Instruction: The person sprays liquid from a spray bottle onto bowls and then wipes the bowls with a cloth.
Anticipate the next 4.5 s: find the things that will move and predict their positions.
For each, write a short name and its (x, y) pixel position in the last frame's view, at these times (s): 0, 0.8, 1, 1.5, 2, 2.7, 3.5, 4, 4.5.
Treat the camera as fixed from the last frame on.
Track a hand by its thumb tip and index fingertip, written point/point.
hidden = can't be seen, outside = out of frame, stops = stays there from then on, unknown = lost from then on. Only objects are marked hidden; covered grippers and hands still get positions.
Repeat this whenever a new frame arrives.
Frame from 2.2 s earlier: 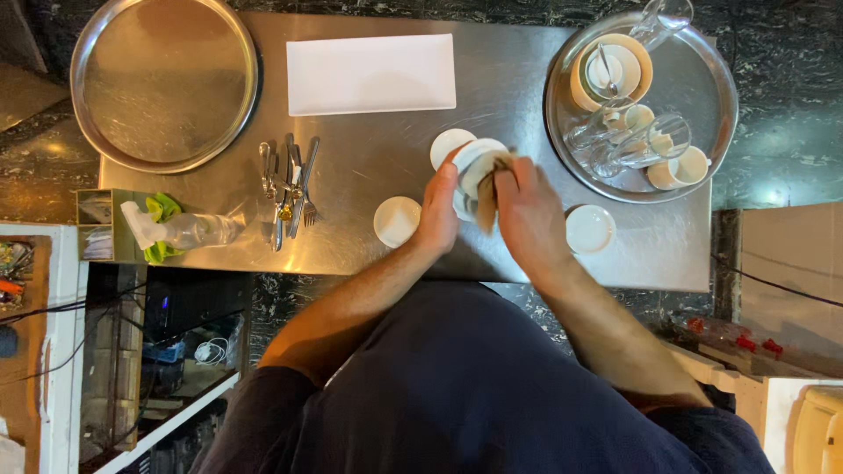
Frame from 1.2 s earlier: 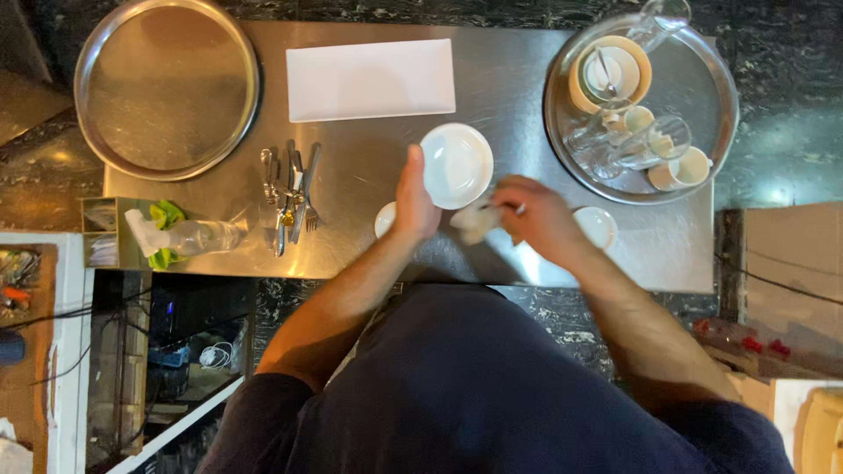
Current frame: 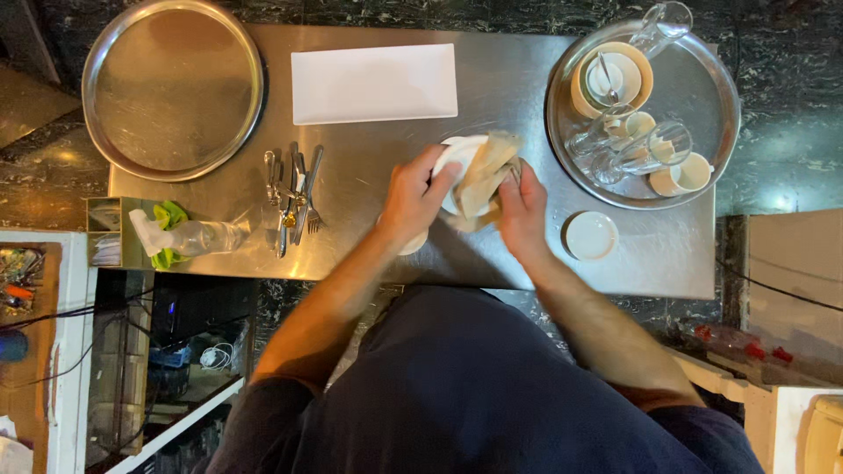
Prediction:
small white bowl: (466, 174) (450, 151) (470, 193) (458, 172) (468, 175) (448, 178) (464, 183) (464, 190) (472, 197)
stained beige cloth: (483, 176) (549, 136) (470, 146) (487, 191) (497, 202) (563, 142) (467, 197) (545, 187) (475, 189)
left hand: (459, 167)/(450, 175) (418, 137)/(425, 143) (469, 175)/(464, 171) (426, 161)/(426, 173) (441, 165)/(449, 182) (393, 172)/(455, 145) (425, 156)/(482, 145) (423, 165)/(481, 150) (447, 179)/(482, 164)
right hand: (504, 178)/(495, 173) (601, 166)/(571, 172) (476, 170)/(492, 178) (517, 159)/(492, 168) (494, 159)/(501, 150) (574, 182)/(558, 176) (470, 213)/(471, 215) (542, 180)/(553, 166) (484, 172)/(486, 172)

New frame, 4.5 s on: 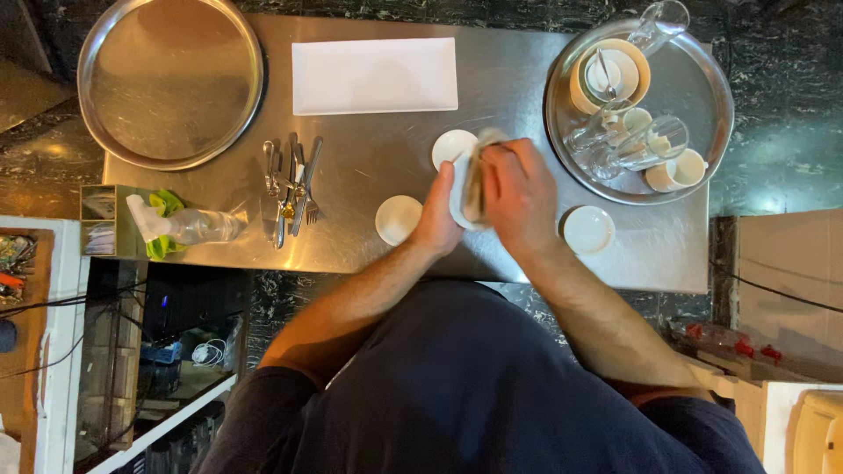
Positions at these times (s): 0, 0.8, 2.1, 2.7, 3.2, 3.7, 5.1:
small white bowl: (474, 188) (480, 196) (463, 199) (492, 191) (496, 191) (497, 189) (488, 196)
stained beige cloth: (479, 178) (487, 176) (527, 215) (529, 212) (532, 227) (534, 224) (498, 178)
left hand: (451, 171)/(485, 157) (474, 175)/(493, 161) (437, 177)/(481, 156) (440, 199)/(442, 205) (486, 241)/(484, 196) (485, 259)/(487, 199) (490, 180)/(484, 190)
right hand: (489, 161)/(490, 161) (485, 175)/(486, 166) (538, 183)/(521, 177) (548, 183)/(510, 170) (551, 178)/(496, 162) (540, 176)/(506, 167) (494, 173)/(488, 160)

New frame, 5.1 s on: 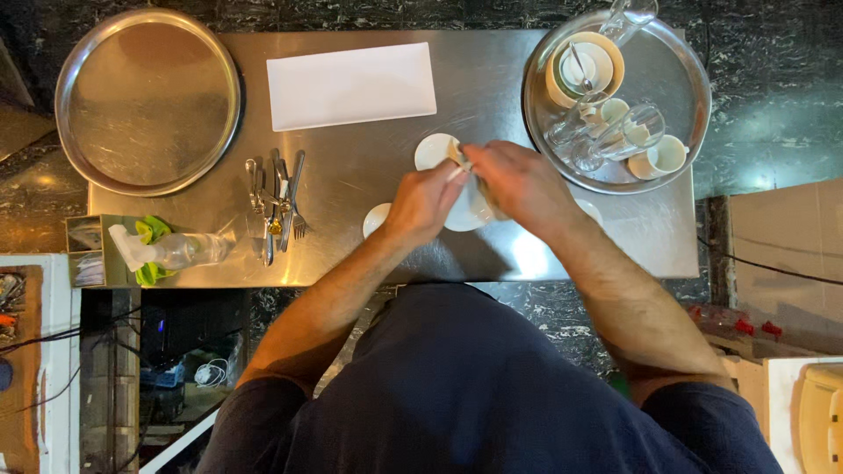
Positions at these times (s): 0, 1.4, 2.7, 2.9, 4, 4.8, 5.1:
small white bowl: (468, 195) (578, 222) stops
small white bowl: (437, 154) (443, 161) (459, 158) (459, 173) (451, 231) (412, 202) (436, 189)
stained beige cloth: (474, 178) (584, 284) (420, 161) (460, 176) (493, 174) (495, 168) (448, 160)
left hand: (465, 180)/(460, 191) (431, 154)/(424, 149) (426, 149)/(451, 145) (429, 157)/(457, 140) (427, 201)/(449, 201) (374, 179)/(404, 184) (403, 156)/(431, 155)
right hand: (470, 173)/(462, 160) (581, 253)/(576, 272) (434, 179)/(439, 176) (476, 176)/(476, 178) (509, 179)/(512, 163) (521, 144)/(516, 123) (429, 182)/(419, 177)

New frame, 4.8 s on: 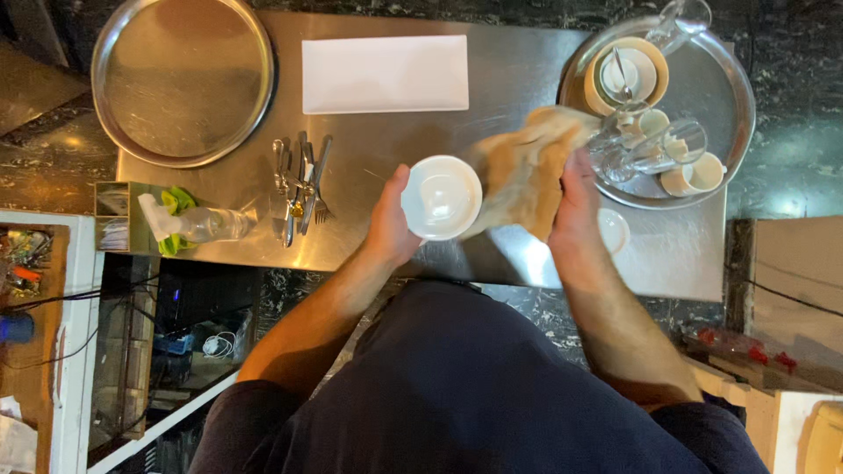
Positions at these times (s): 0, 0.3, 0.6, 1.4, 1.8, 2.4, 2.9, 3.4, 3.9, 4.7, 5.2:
small white bowl: (441, 198) (468, 187) (472, 178) (480, 177) (480, 187) (482, 183) (479, 168) (491, 176) (492, 185) (480, 161) (440, 169)
stained beige cloth: (529, 171) (484, 159) (478, 175) (480, 169) (505, 187) (488, 186) (491, 174) (515, 166) (498, 169) (501, 188) (539, 170)
left hand: (406, 172)/(435, 179) (438, 151)/(466, 152) (443, 153)/(470, 147) (423, 147)/(484, 145) (433, 154)/(486, 157) (449, 166)/(484, 157) (439, 148)/(472, 139) (456, 153)/(496, 144) (481, 160)/(497, 147) (476, 144)/(488, 131) (421, 147)/(429, 141)
right hand: (561, 150)/(556, 127) (462, 179)/(453, 174) (457, 214)/(459, 209) (447, 194)/(448, 187) (448, 207)/(447, 202) (500, 171)/(494, 164) (455, 209)/(457, 210) (517, 193)/(514, 167) (504, 152)/(504, 159) (521, 165)/(505, 163) (579, 161)/(525, 139)

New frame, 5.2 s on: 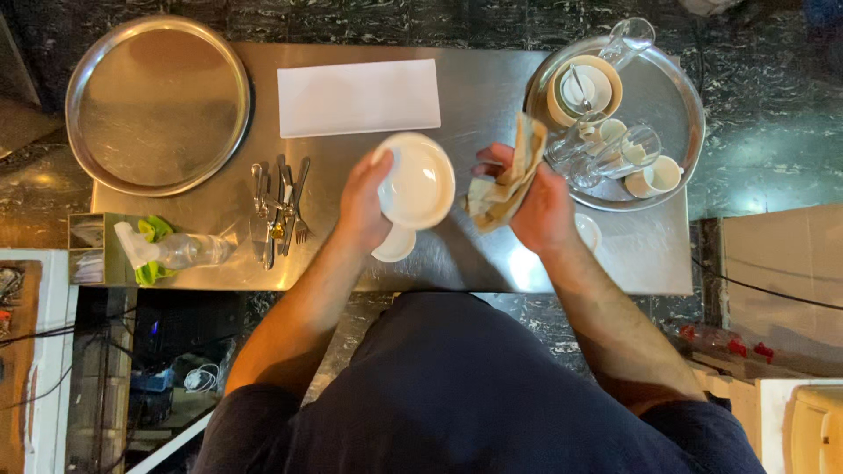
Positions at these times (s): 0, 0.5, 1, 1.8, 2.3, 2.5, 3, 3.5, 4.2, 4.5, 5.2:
small white bowl: (414, 182) (464, 227) (456, 202) (446, 176) (450, 184) (461, 156) (453, 156) (458, 160) (465, 169) (475, 170) (467, 181)
stained beige cloth: (507, 178) (508, 163) (544, 188) (462, 191) (475, 183) (476, 187) (464, 201) (468, 214) (504, 155) (459, 186) (457, 195)
left hand: (394, 162)/(401, 156) (464, 208)/(477, 200) (449, 172)/(474, 166) (439, 160)/(452, 148) (455, 181)/(449, 161) (439, 147)/(435, 166) (426, 150)/(429, 175) (437, 149)/(450, 128) (435, 147)/(464, 131) (448, 166)/(469, 142) (437, 170)/(460, 167)
right hand: (542, 167)/(492, 150) (527, 172)/(476, 149) (541, 176)/(515, 152) (480, 167)/(468, 159) (490, 172)/(479, 183) (478, 183)/(464, 181) (461, 186)/(456, 174) (463, 203)/(456, 191) (525, 166)/(524, 187) (453, 205)/(456, 202) (465, 214)/(461, 214)

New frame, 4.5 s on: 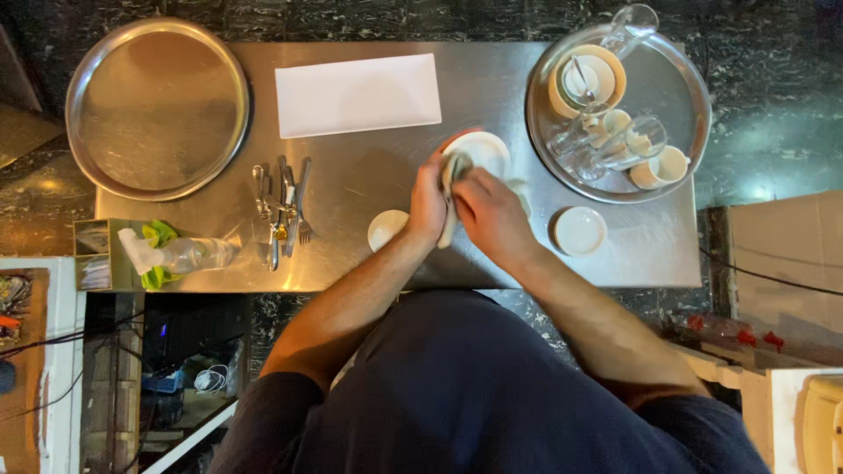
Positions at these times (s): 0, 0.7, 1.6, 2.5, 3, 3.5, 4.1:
small white bowl: (474, 165) (466, 176) (447, 167) (456, 182) (434, 175) (427, 210) (464, 185)
stained beige cloth: (458, 182) (457, 191) (457, 235) (478, 173) (552, 187) (504, 200) (467, 227)
left hand: (446, 162)/(467, 136) (435, 166)/(459, 162) (427, 157)/(432, 143) (427, 161)/(452, 147) (393, 155)/(419, 143) (390, 188)/(417, 184) (452, 168)/(464, 162)
right hand: (453, 201)/(456, 198) (465, 210)/(461, 210) (475, 211)/(467, 202) (488, 189)/(490, 190) (592, 187)/(587, 178) (536, 177)/(512, 185) (488, 198)/(474, 202)

